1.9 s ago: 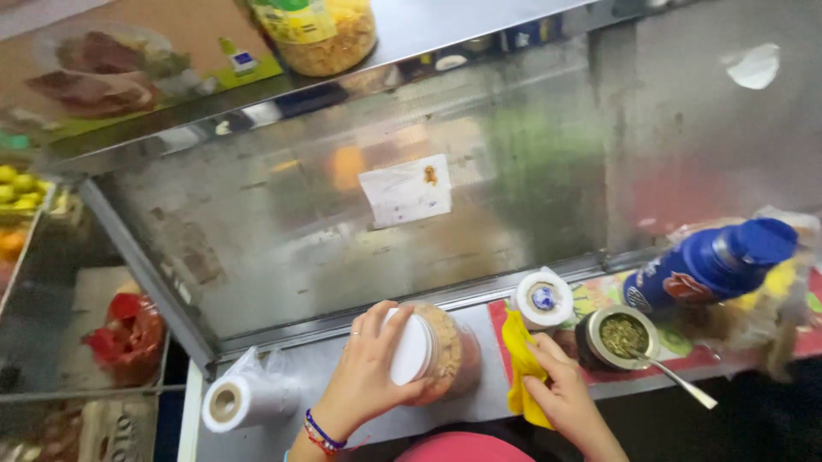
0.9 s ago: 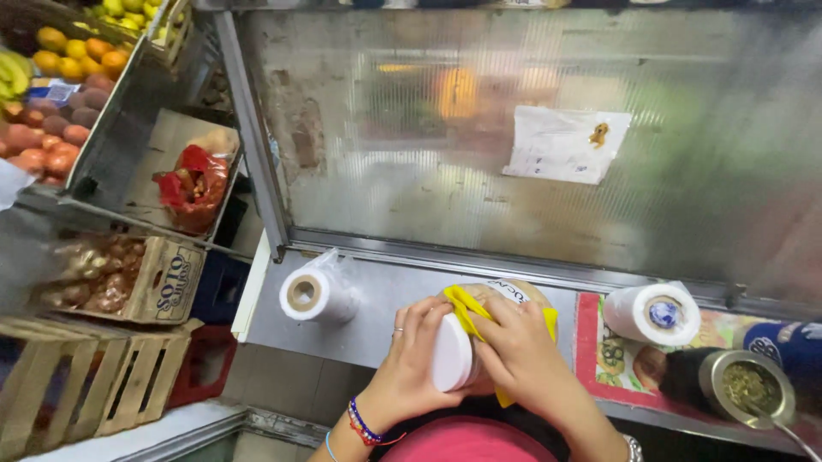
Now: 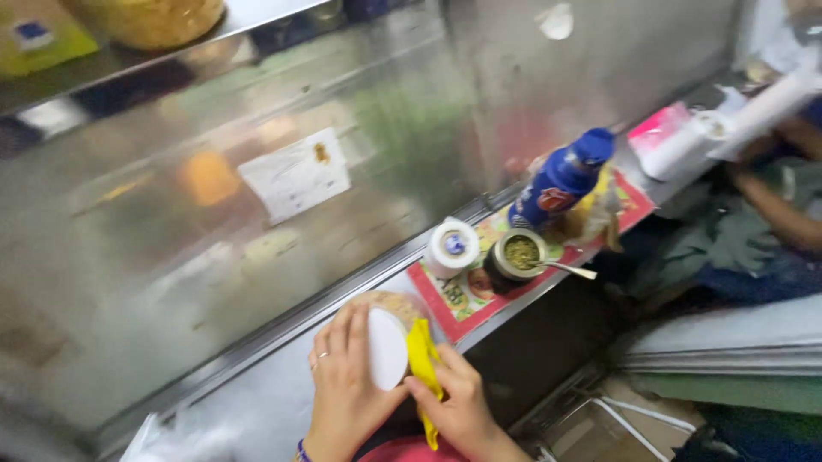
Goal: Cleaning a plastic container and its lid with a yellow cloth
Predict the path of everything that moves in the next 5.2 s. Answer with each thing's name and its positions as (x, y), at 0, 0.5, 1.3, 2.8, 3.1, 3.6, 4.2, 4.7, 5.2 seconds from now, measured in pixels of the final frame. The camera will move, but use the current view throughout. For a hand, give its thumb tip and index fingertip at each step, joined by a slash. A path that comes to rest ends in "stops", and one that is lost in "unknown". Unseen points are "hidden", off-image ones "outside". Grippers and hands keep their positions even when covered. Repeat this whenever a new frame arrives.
clear plastic cereal jar with white lid: (388, 344) (390, 352) (421, 349) (372, 361) (385, 359) (390, 365) (383, 374) (381, 363) (381, 363)
yellow cloth: (424, 372) (412, 336) (450, 333) (347, 329) (399, 315) (350, 333) (473, 326) (475, 359) (462, 321)
left hand: (413, 381)/(363, 307) (411, 400)/(374, 308) (449, 382)/(375, 313) (355, 414)/(295, 314) (383, 429)/(313, 350) (387, 414)/(342, 334) (391, 361)/(397, 313) (413, 341)/(437, 319) (436, 344)/(424, 300)
right hand: (410, 379)/(415, 378) (398, 336)/(393, 329) (443, 316)/(455, 338) (326, 341)/(343, 346) (386, 306)/(383, 316) (333, 412)/(348, 396) (501, 275)/(456, 269) (546, 362)/(507, 373) (475, 314)/(453, 295)

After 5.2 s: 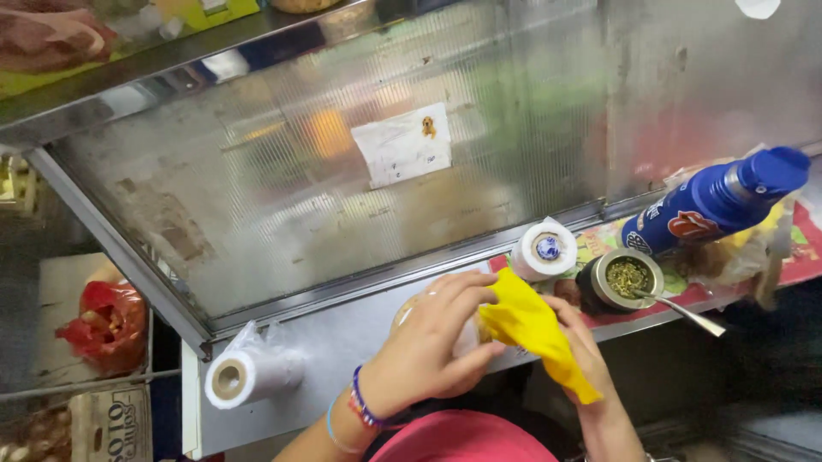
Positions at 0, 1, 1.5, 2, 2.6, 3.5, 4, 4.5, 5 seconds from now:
clear plastic cereal jar with white lid: (443, 334) (378, 339) (371, 351) (391, 355) (388, 326) (447, 307) (412, 303) (399, 297) (387, 307)
yellow cloth: (537, 331) (358, 307) (402, 301) (451, 307) (417, 303) (528, 311) (432, 281) (408, 331) (497, 327)
left hand: (501, 349)/(499, 300) (372, 377)/(334, 322) (363, 394)/(322, 340) (366, 404)/(329, 347) (387, 340)/(346, 301) (455, 307)/(440, 252) (387, 303)/(369, 270) (359, 316)/(341, 282) (355, 330)/(330, 292)
right hand: (554, 326)/(536, 299) (364, 333)/(346, 310) (413, 311)/(403, 293) (463, 306)/(453, 296) (424, 343)/(424, 299) (548, 300)/(542, 274) (414, 330)/(437, 272) (423, 361)/(401, 354) (501, 340)/(492, 307)

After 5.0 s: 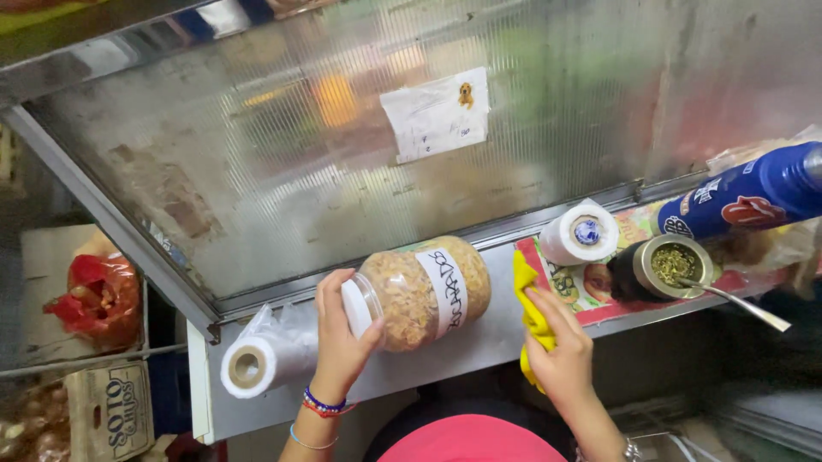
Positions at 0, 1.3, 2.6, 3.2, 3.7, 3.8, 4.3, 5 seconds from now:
clear plastic cereal jar with white lid: (417, 294) (446, 308) (455, 298) (468, 282) (489, 286) (485, 293) (495, 286) (485, 270)
yellow cloth: (530, 316) (498, 313) (489, 312) (484, 307) (531, 325) (535, 326) (540, 308) (536, 262)
left hand: (382, 318)/(354, 276) (440, 361)/(417, 309) (438, 319)/(412, 273) (443, 277)/(429, 243) (501, 331)/(478, 237) (481, 345)/(471, 242) (504, 310)/(470, 229) (500, 246)/(472, 195)
right hand: (533, 328)/(527, 294) (485, 342)/(477, 296) (491, 360)/(476, 306) (488, 361)/(459, 334) (518, 344)/(530, 298) (525, 343)/(531, 297) (535, 327)/(538, 270) (527, 295)/(532, 251)

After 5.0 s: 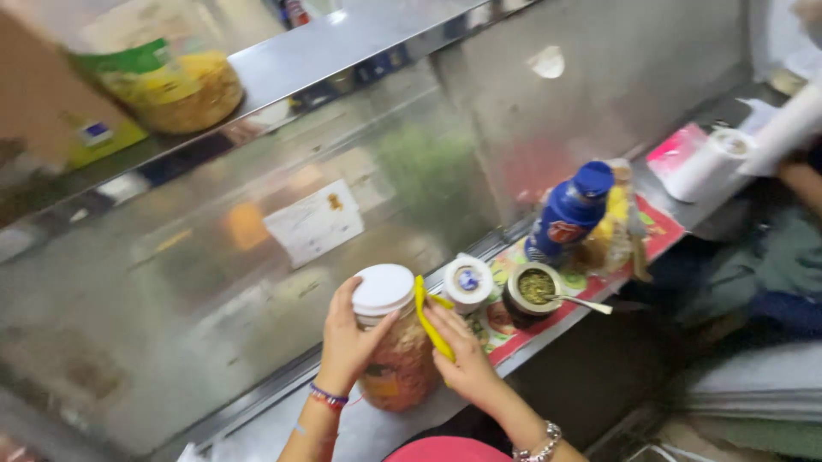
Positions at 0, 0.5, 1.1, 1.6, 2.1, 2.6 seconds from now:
clear plastic cereal jar with white lid: (390, 339) (373, 334) (365, 334) (365, 337) (369, 331) (383, 326)
yellow cloth: (432, 318) (404, 290) (386, 298) (385, 301) (398, 303) (410, 306)
left hand: (394, 314)/(361, 279) (325, 295)/(337, 271) (342, 297)/(336, 271) (347, 304)/(336, 277) (357, 304)/(332, 302) (369, 282)/(377, 253)
right hand: (436, 350)/(424, 310) (378, 349)/(396, 280) (382, 334)/(377, 302) (373, 360)/(373, 312) (374, 364)/(373, 317) (390, 357)/(392, 316)

